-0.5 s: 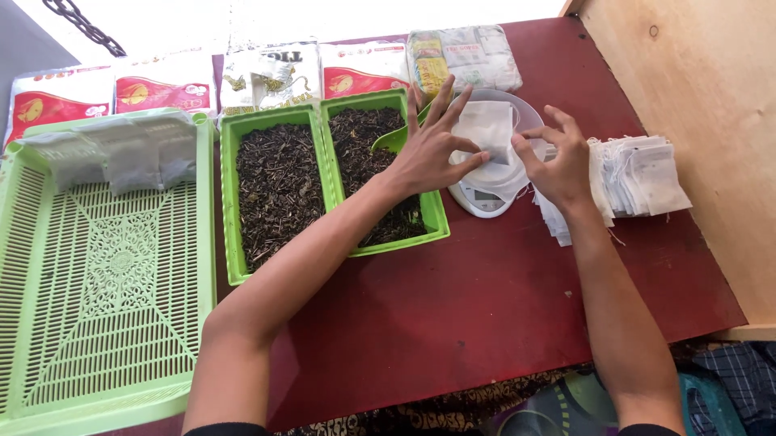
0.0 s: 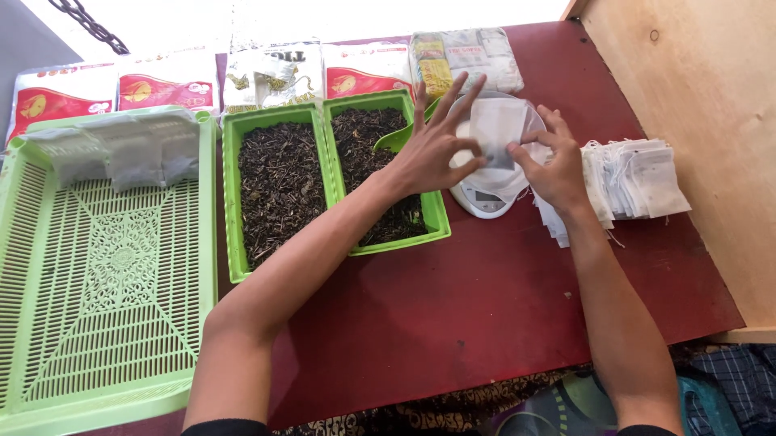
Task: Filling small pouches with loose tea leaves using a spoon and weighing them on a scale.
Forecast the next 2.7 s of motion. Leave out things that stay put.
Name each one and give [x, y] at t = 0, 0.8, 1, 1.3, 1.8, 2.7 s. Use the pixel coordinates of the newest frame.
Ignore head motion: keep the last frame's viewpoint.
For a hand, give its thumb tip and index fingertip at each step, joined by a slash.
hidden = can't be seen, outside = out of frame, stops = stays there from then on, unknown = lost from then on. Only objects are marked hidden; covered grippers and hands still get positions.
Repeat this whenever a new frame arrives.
white filled tea pouch: [495, 131] [522, 122] [517, 126] [524, 123] [518, 132] [512, 121]
left hand: [491, 162]/[479, 163] [498, 135]/[499, 131] [498, 141]/[502, 127] [498, 136]/[502, 126] [488, 136]/[496, 127] [492, 135]/[492, 128]
right hand: [511, 146]/[517, 148] [517, 135]/[520, 124] [518, 137]/[521, 123] [526, 132]/[529, 122] [513, 135]/[521, 127] [516, 134]/[521, 126]

